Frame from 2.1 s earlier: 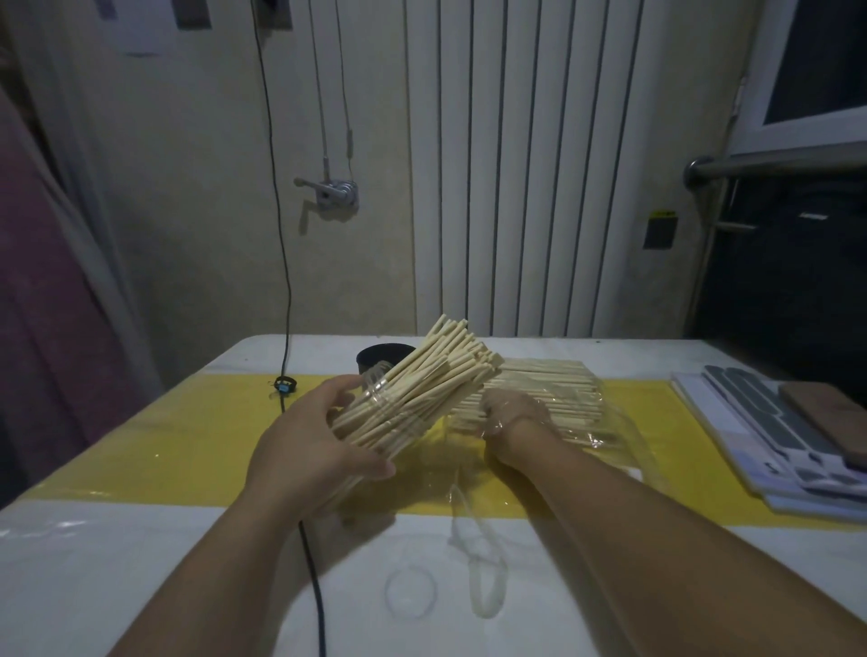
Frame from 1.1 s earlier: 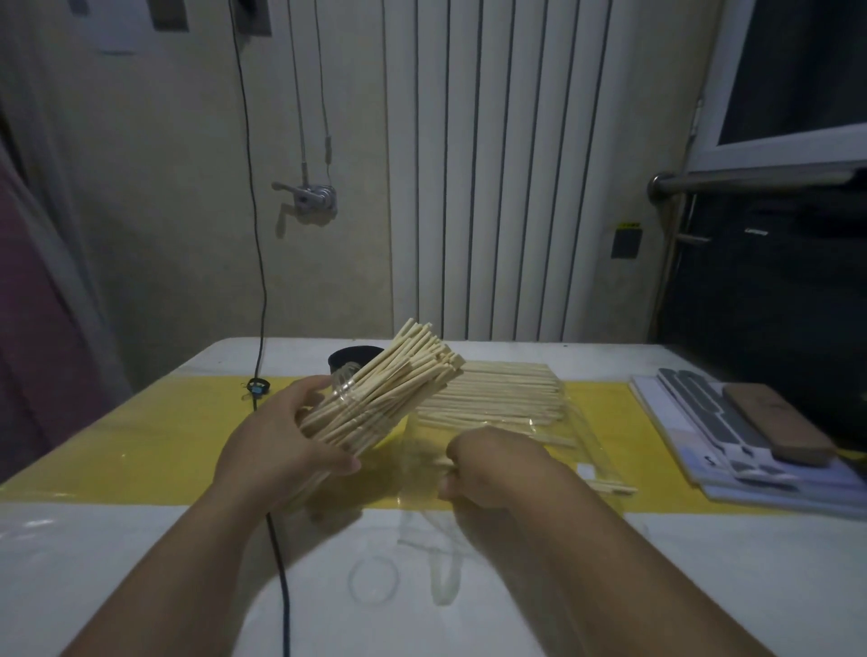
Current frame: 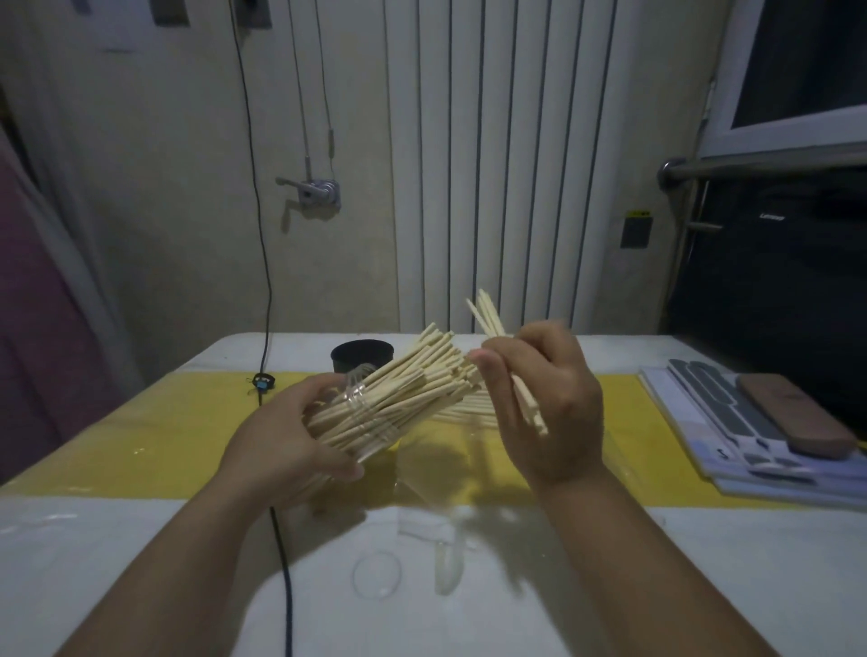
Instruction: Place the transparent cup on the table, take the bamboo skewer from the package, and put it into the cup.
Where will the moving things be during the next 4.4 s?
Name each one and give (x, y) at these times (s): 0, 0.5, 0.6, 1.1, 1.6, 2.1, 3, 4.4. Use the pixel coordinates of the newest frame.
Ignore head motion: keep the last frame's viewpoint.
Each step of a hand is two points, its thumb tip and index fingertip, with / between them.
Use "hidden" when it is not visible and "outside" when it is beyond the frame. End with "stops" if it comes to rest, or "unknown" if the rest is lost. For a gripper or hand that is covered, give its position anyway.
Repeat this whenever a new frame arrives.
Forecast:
small bunch of bamboo skewers: (509, 363) (501, 369) (497, 370) (408, 400) hidden hidden hidden hidden
left hand: (360, 481)/(360, 382) (366, 489)/(368, 383) (365, 487)/(367, 382) (364, 488)/(364, 385) (361, 477)/(354, 380) (360, 465)/(344, 373) stops
right hand: (494, 337)/(492, 352) (516, 319)/(494, 362) (515, 320)/(495, 360) (478, 349)/(450, 329) (503, 373)/(507, 390) (473, 471)/(474, 426) (454, 427)/(461, 412) (464, 420)/(457, 409)

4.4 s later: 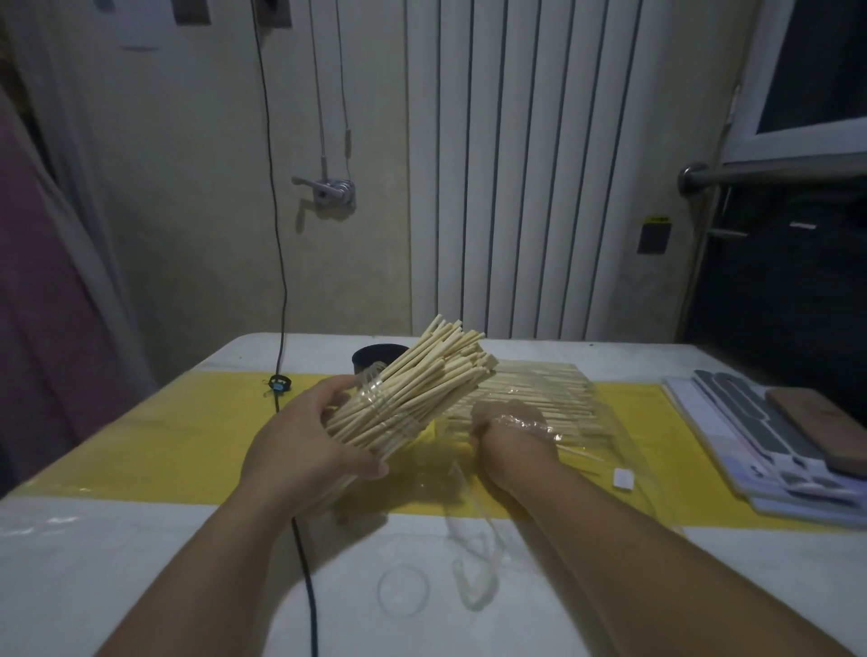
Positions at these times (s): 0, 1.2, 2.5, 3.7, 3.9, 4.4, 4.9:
transparent cup of bamboo skewers: (368, 420) (368, 423) (381, 438) (380, 431) (373, 425) (368, 421) (362, 414)
small bunch of bamboo skewers: hidden (526, 409) (530, 378) hidden hidden hidden hidden
left hand: (388, 475)/(368, 380) (390, 484)/(373, 387) (389, 501)/(388, 393) (389, 493)/(385, 396) (388, 485)/(378, 388) (386, 475)/(367, 381) (382, 466)/(355, 375)
right hand: (486, 428)/(478, 417) (513, 359)/(534, 405) (548, 333)/(534, 371) (535, 373)/(513, 369) (533, 416)/(514, 416) (479, 467)/(476, 425) (481, 445)/(470, 417)

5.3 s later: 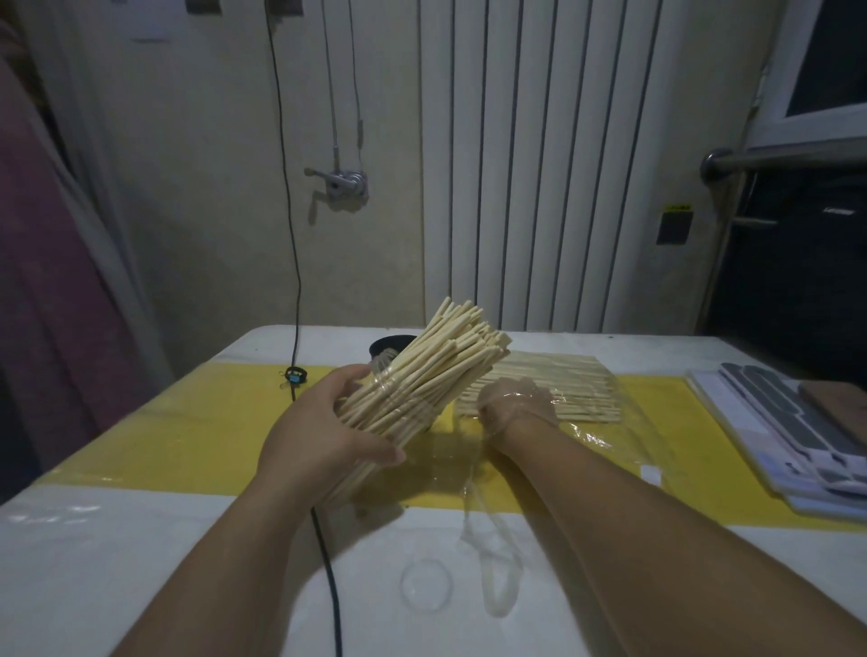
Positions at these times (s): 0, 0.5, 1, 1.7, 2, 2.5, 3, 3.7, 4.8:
transparent cup of bamboo skewers: (383, 406) (383, 408) (384, 410) (382, 412) (385, 414) (398, 418) (407, 434) (409, 437) (393, 417)
small bunch of bamboo skewers: hidden hidden (584, 462) (598, 445) (586, 401) (586, 367) (572, 377) (465, 399) hidden
left hand: (404, 462)/(376, 368) (409, 465)/(378, 368) (406, 463)/(379, 370) (406, 466)/(381, 371) (408, 471)/(386, 376) (412, 483)/(406, 384) (416, 496)/(411, 382) (416, 497)/(413, 386) (413, 476)/(402, 375)
right hand: (492, 425)/(491, 414) (479, 425)/(487, 419) (498, 441)/(487, 428) (486, 447)/(527, 445) (521, 370)/(547, 415) (579, 329)/(545, 350) (600, 313)/(569, 365) (540, 350)/(507, 348) (502, 452)/(493, 414)

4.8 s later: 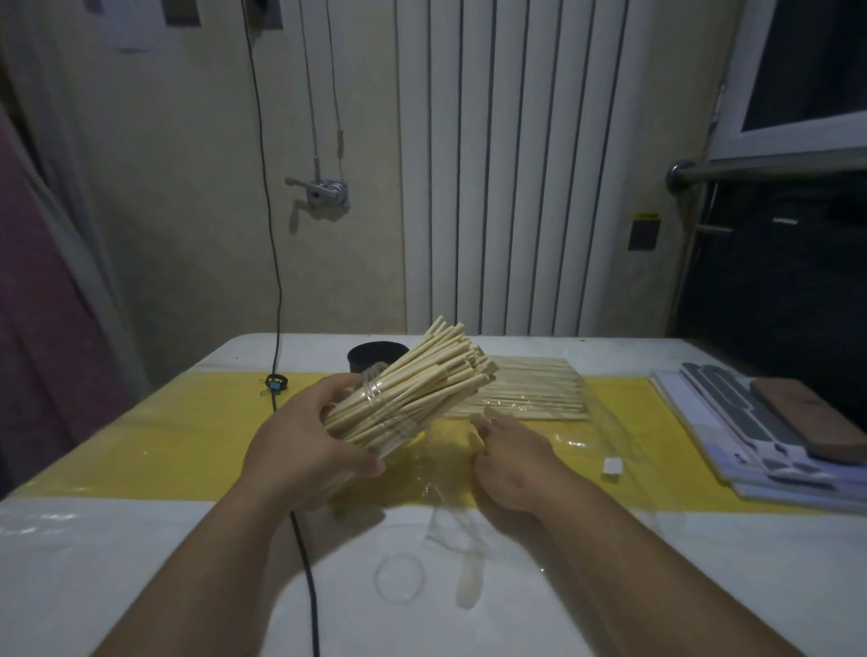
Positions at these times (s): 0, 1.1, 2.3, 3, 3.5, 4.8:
transparent cup of bamboo skewers: (367, 419) (365, 414) (366, 417) (362, 416) (360, 418) (379, 432)
small bunch of bamboo skewers: hidden hidden (549, 460) (563, 454) (535, 399) (516, 368)
right hand: (475, 451)/(467, 415) (474, 415)/(465, 406) (478, 449)/(468, 435) (466, 451)/(484, 453) (477, 389)/(498, 406) (543, 316)/(515, 356)

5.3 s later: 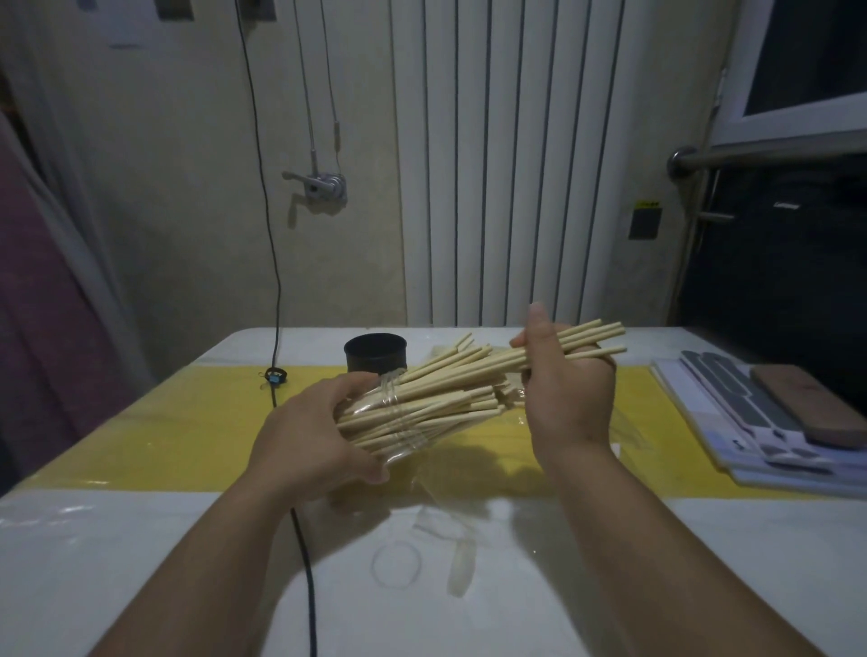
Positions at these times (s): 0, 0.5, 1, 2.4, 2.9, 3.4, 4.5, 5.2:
transparent cup of bamboo skewers: (375, 424) (375, 423) (377, 424) (355, 405) stops
small bunch of bamboo skewers: (504, 363) (447, 375) (423, 389) hidden hidden hidden hidden hidden
small bunch of bamboo skewers: hidden hidden hidden hidden hidden hidden (542, 440) (543, 395)
left hand: (385, 480)/(381, 377) (383, 479)/(382, 379) (385, 480)/(382, 376) (376, 461)/(362, 373) (374, 456)/(358, 373) (375, 458)/(360, 371) (380, 460)/(364, 372) (372, 458)/(356, 370)
right hand: (541, 304)/(516, 345) (549, 318)/(518, 311) (491, 337)/(463, 321) (471, 435)/(469, 403) (475, 440)/(470, 404) (473, 421)/(467, 401) (474, 432)/(466, 421) (470, 404)/(494, 411)

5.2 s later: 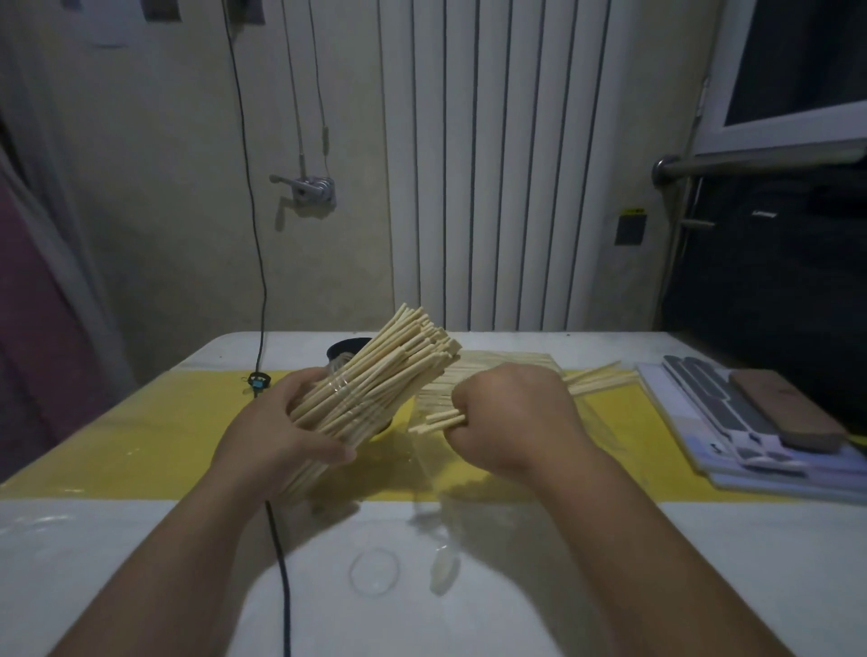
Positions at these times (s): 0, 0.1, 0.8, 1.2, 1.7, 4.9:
transparent cup of bamboo skewers: (333, 410) (333, 410) (345, 417) (352, 424) (354, 426) (338, 411)
small bunch of bamboo skewers: (522, 400) (513, 390) (504, 333) (499, 354) (447, 376) hidden
left hand: (351, 464)/(337, 375) (351, 464)/(335, 376) (360, 478)/(358, 381) (363, 486)/(359, 384) (363, 486)/(363, 383) (354, 466)/(341, 378)
right hand: (449, 408)/(473, 416) (447, 399)/(481, 414) (515, 299)/(489, 313) (541, 291)/(508, 337) (431, 349)/(443, 329) (471, 416)/(461, 411)

